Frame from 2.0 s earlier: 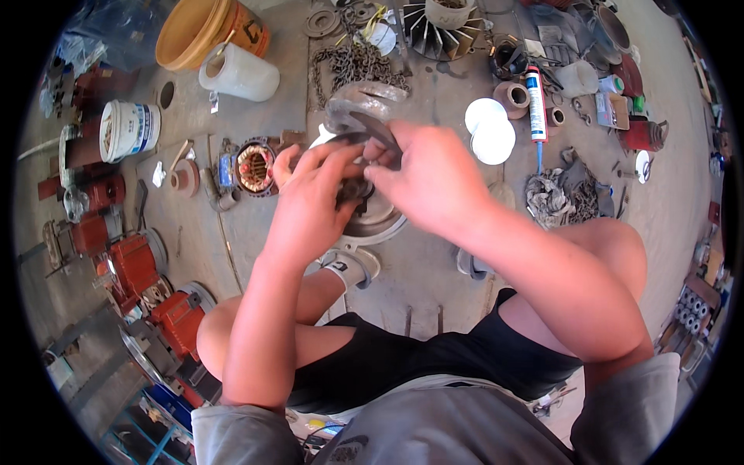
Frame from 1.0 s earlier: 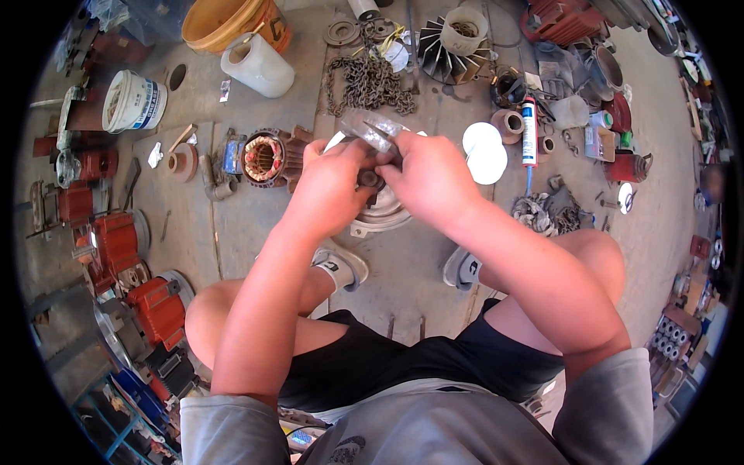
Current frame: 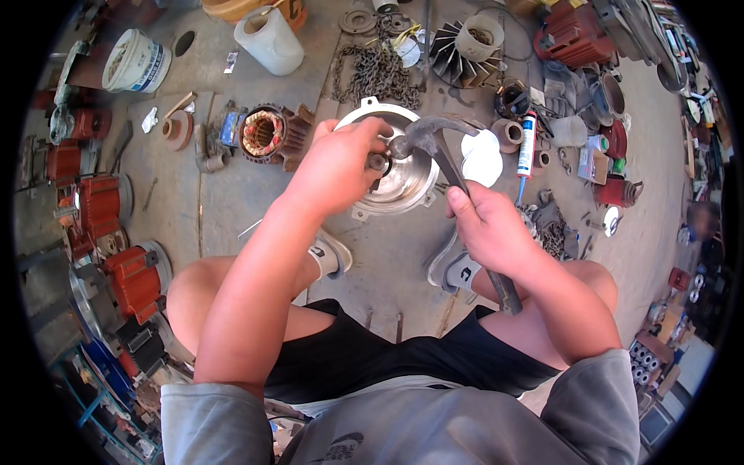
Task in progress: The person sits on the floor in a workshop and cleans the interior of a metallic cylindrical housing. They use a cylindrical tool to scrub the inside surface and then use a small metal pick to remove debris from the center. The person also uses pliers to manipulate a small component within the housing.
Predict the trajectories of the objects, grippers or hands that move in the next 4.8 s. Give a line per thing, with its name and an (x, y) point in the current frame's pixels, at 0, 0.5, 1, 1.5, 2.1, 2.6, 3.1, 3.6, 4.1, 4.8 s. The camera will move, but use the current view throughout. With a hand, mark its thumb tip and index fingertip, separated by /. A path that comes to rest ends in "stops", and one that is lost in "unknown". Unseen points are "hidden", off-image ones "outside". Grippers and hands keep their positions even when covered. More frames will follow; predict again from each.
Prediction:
claw hammer: (460, 192) (466, 184) (463, 184) (453, 187) (450, 188) (451, 186) (448, 187) (446, 189) (446, 187) (509, 161)
right hand: (452, 192)/(456, 215) (452, 188)/(458, 207) (451, 190)/(461, 205) (445, 196)/(459, 206) (440, 195)/(457, 207) (443, 194)/(458, 206) (442, 194)/(457, 207) (439, 195)/(453, 208) (438, 191)/(451, 211) (499, 151)/(488, 186)

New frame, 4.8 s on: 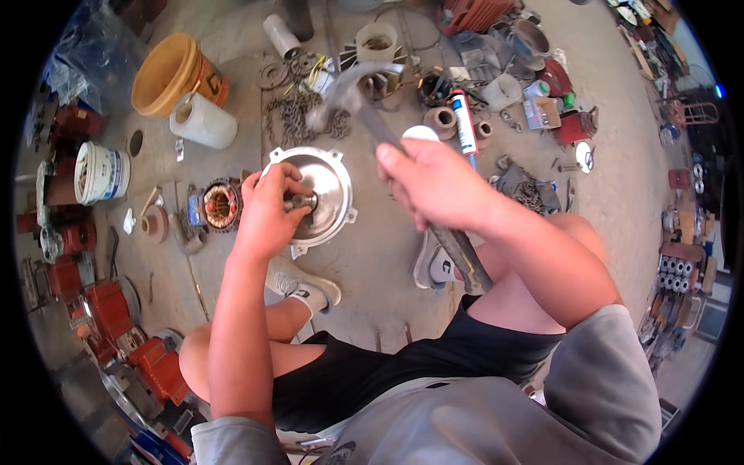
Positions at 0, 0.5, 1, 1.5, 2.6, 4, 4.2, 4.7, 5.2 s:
claw hammer: (398, 153) (594, 196) (510, 334) hidden hidden hidden hidden hidden hidden
motor stator with copper windings: (221, 205) (221, 205) (221, 205) (221, 205) (221, 208) (177, 194) stops
dirty gray rag: hidden hidden hidden hidden (154, 227) (154, 227) (154, 227) (179, 232) (168, 295)
left hand: (301, 210)/(293, 179) (342, 344)/(370, 303) outside/(516, 464) (254, 461)/(248, 446) (200, 213)/(202, 215) (155, 203)/(163, 201) (173, 227)/(175, 226) (213, 240)/(208, 243) (170, 289)/(175, 289)
right hand: (381, 150)/(390, 184) (593, 195)/(581, 202) (511, 323)/(510, 332) (585, 227)/(587, 224) (537, 82)/(530, 79) (559, 104)/(557, 108) (552, 101)/(550, 104) (553, 102)/(550, 104) (558, 111)/(551, 110)

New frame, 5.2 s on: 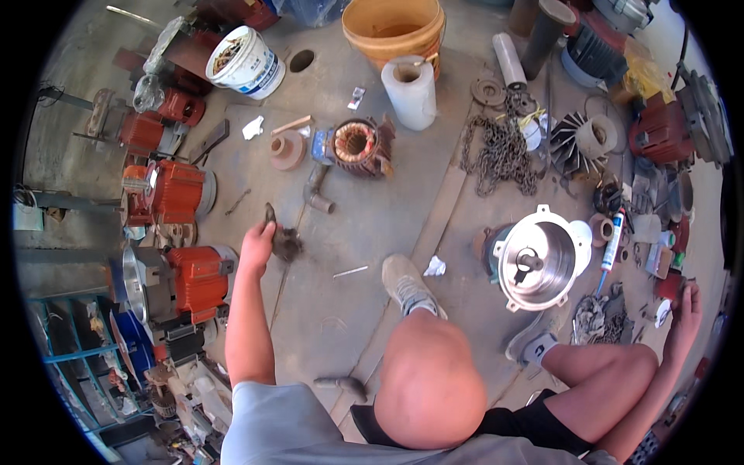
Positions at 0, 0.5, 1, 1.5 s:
dirty gray rag: (282, 238) (306, 141) (360, 137) (353, 144)
left hand: (277, 226)/(280, 228) (281, 102)/(277, 104) (385, 167)/(378, 155) (362, 288)/(355, 278)
right hand: (688, 293)/(685, 288) (685, 311)/(682, 306) (682, 304)/(679, 300) (658, 294)/(668, 271)

